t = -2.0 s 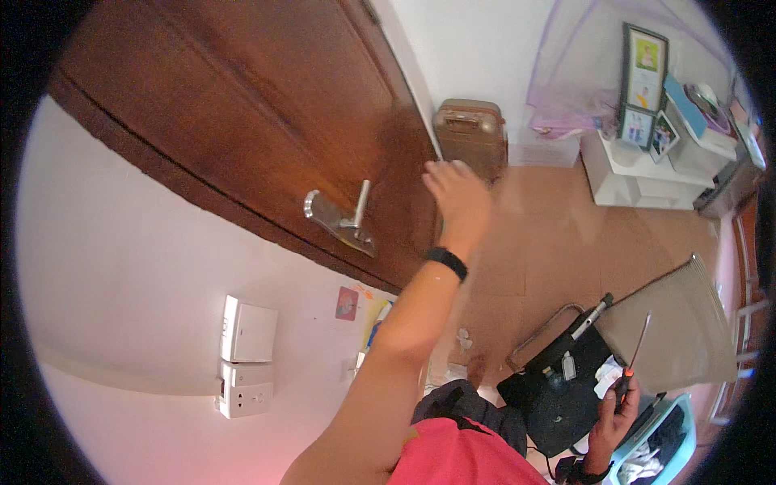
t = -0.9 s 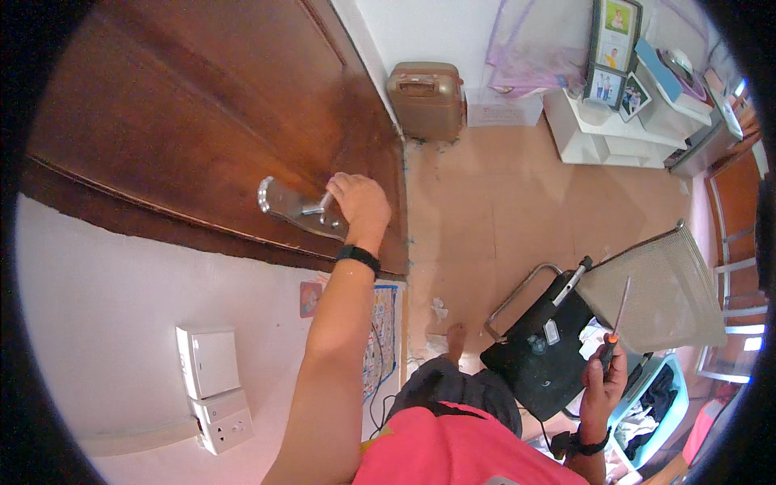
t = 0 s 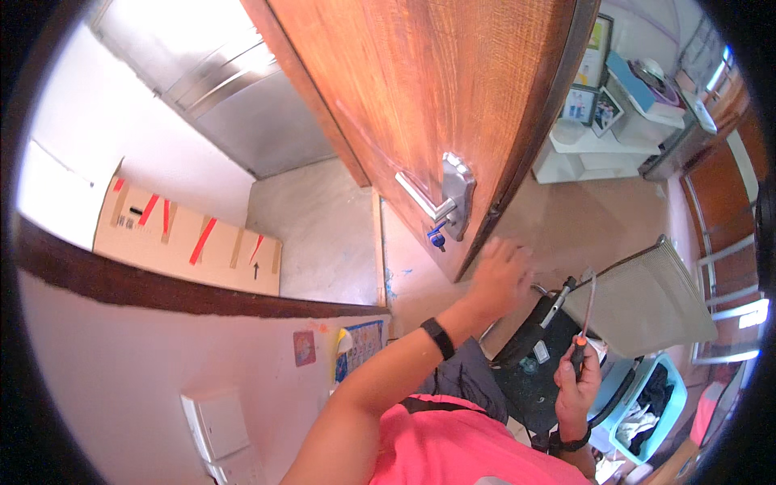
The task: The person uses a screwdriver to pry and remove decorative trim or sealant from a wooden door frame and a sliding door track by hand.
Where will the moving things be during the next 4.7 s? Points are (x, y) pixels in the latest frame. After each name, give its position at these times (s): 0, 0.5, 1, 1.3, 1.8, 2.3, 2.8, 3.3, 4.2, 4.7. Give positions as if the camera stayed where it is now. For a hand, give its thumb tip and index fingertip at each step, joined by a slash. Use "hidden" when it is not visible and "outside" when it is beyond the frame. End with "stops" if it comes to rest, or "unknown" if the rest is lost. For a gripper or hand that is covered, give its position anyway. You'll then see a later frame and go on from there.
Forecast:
flathead screwdriver with black and orange handle: (584, 330) (588, 291) (591, 258) (570, 196) (430, 100) (331, 66) (309, 48) (256, 62) (263, 52) (265, 43)
brown wooden door with silver lever handle: (418, 97) (490, 29) (443, 11) (437, 13) outside outside outside outside outside hidden
left hand: (527, 277)/(529, 249) (506, 195)/(504, 160) (535, 151)/(537, 122) (543, 148)/(553, 120) (412, 100)/(414, 86) (284, 85)/(271, 72) (295, 64)/(277, 39) (287, 59)/(290, 42) (278, 18)/(280, 17) (267, 32)/(274, 34)
right hand: (567, 363)/(578, 339) (570, 315)/(579, 301) (570, 278)/(580, 267) (553, 221)/(563, 208) (426, 122)/(428, 106) (325, 84)/(326, 70) (296, 66)/(303, 51) (244, 76)/(263, 63) (251, 65)/(260, 59) (258, 56)/(266, 43)

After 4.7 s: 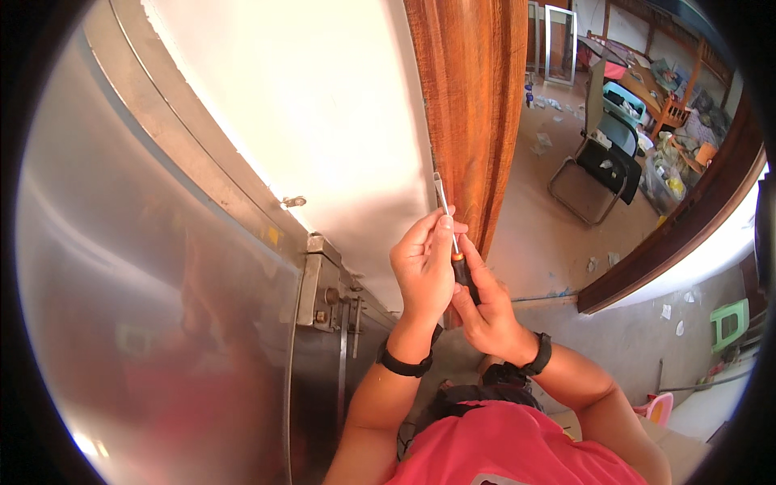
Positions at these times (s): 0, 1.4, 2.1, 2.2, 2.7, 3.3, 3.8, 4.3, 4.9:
flathead screwdriver with black and orange handle: (455, 242) (458, 240) (452, 228) (454, 237) (457, 226) (462, 227) (535, 249) stops
left hand: (445, 217)/(452, 209) (457, 231)/(463, 213) (450, 224)/(443, 190) (452, 232)/(447, 197) (454, 221)/(448, 185) (452, 221)/(446, 193) (440, 152)/(432, 146) (434, 153)/(434, 153) (424, 157)/(423, 147)
right hand: (455, 287)/(463, 235) (455, 295)/(465, 243) (450, 293)/(459, 237) (450, 295)/(460, 240) (456, 292)/(465, 235) (465, 290)/(472, 231) (519, 307)/(541, 250) stops

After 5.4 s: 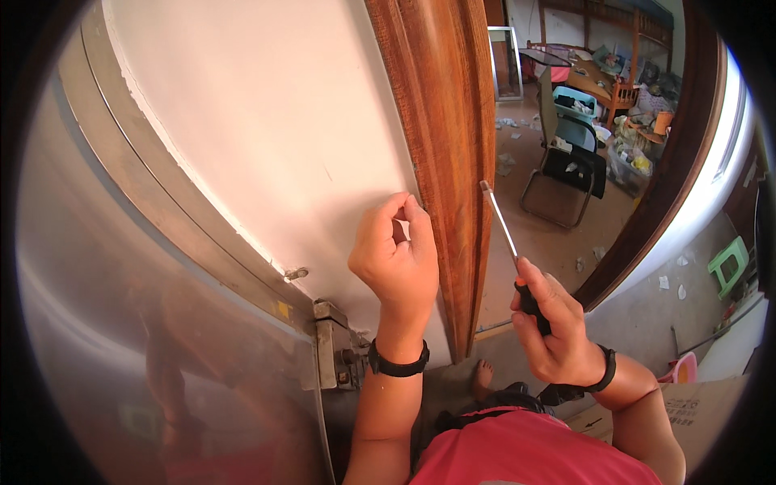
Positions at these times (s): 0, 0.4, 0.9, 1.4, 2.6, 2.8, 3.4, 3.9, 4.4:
flathead screwdriver with black and orange handle: (515, 258) (517, 261) (516, 263) (516, 263) (592, 271) (611, 270) (598, 292) (670, 265) (700, 209)
left hand: (409, 203)/(403, 194) (416, 178)/(407, 165) (412, 171)/(412, 169) (378, 163)/(377, 161) (401, 223)/(397, 229) (402, 212)/(389, 213) (378, 239)/(359, 230) (335, 262)/(318, 262) (524, 198)/(510, 213)
right hand: (522, 315)/(525, 257) (520, 315)/(522, 259) (521, 318)/(525, 263) (517, 317)/(527, 262) (585, 312)/(597, 268) (602, 313)/(615, 272) (591, 326)/(605, 287) (659, 293)/(670, 263) (699, 229)/(703, 212)

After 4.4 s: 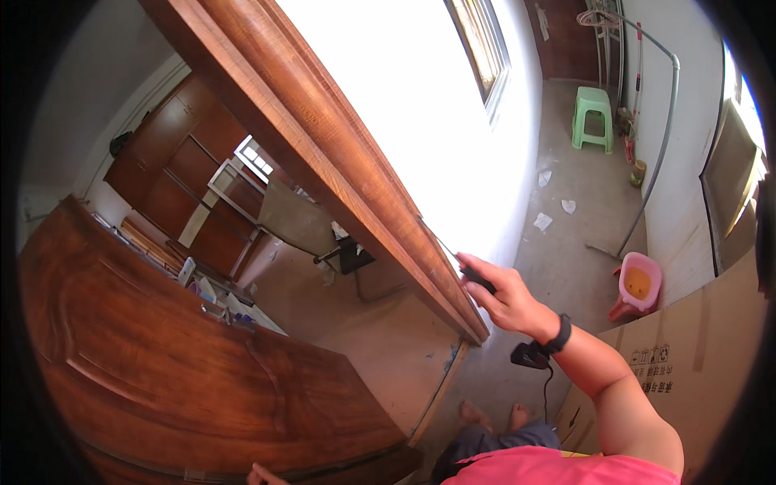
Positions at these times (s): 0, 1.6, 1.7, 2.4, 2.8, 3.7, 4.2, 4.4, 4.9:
flathead screwdriver with black and orange handle: (460, 263) (571, 176) (571, 175) (531, 129) (529, 116) (548, 72) (520, 68) stops
left hand: (253, 468)/(262, 472) (328, 282)/(313, 287) (327, 285)/(313, 290) (304, 374)/(301, 377) (456, 333)/(464, 331) (500, 116)/(495, 112) (512, 67)/(504, 66) (506, 63)/(499, 66) (505, 63)/(501, 63)
right hand: (477, 293)/(468, 261) (581, 184)/(575, 174) (580, 182)/(575, 172) (539, 134)/(529, 126) (539, 117)/(530, 114) (555, 73)/(549, 69) (528, 71)/(519, 66) stops

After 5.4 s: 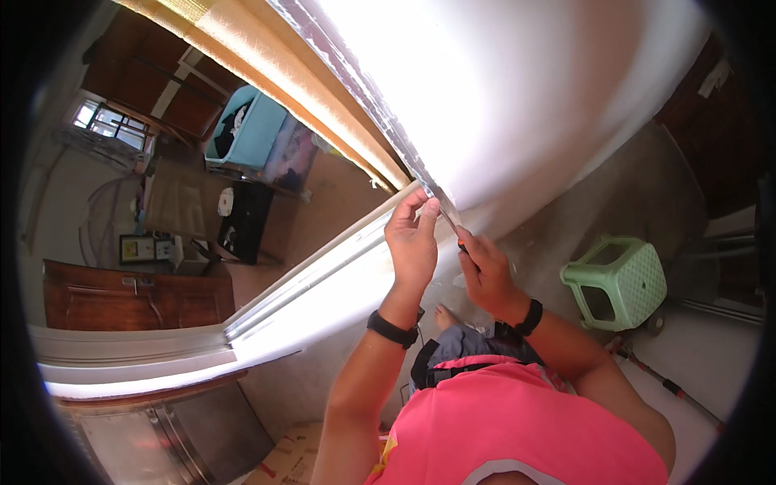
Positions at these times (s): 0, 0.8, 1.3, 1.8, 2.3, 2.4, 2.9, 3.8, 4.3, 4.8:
flathead screwdriver with black and orange handle: (457, 233) (453, 230) (453, 234) (453, 231) (452, 232) (455, 236) (452, 226) (469, 205) (479, 216) (496, 212)
left hand: (434, 200)/(432, 191) (430, 202)/(429, 193) (427, 201)/(427, 195) (432, 207)/(428, 193) (430, 206)/(427, 195) (431, 208)/(426, 196) (429, 200)/(421, 194) (421, 152)/(415, 149) (394, 83)/(390, 80) (412, 110)/(409, 115)
right hand: (464, 252)/(457, 226) (461, 250)/(455, 225) (460, 253)/(452, 230) (461, 250)/(455, 227) (460, 247)/(453, 225) (462, 255)/(457, 232) (461, 244)/(455, 222) (473, 230)/(470, 206) (486, 240)/(485, 224) (502, 241)/(496, 211)

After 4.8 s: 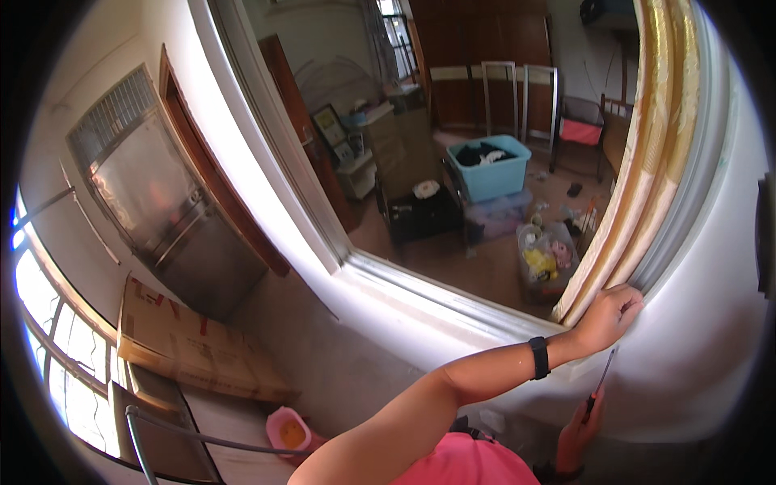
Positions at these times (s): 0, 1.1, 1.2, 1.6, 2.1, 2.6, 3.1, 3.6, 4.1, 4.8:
flathead screwdriver with black and orange handle: (598, 388) (572, 400) (572, 400) (572, 404) stops
left hand: (638, 303)/(635, 303) (577, 351)/(576, 348) (581, 351)/(578, 349) (578, 350)/(575, 347) (573, 347)/(570, 347) (568, 342)/(567, 341) (573, 345)/(572, 345) (570, 345)/(571, 344) (565, 343)/(565, 341) (584, 332)/(582, 328)
right hand: (584, 406)/(598, 388) (557, 421)/(576, 402) (557, 420)/(576, 400) (556, 425)/(576, 405) stops

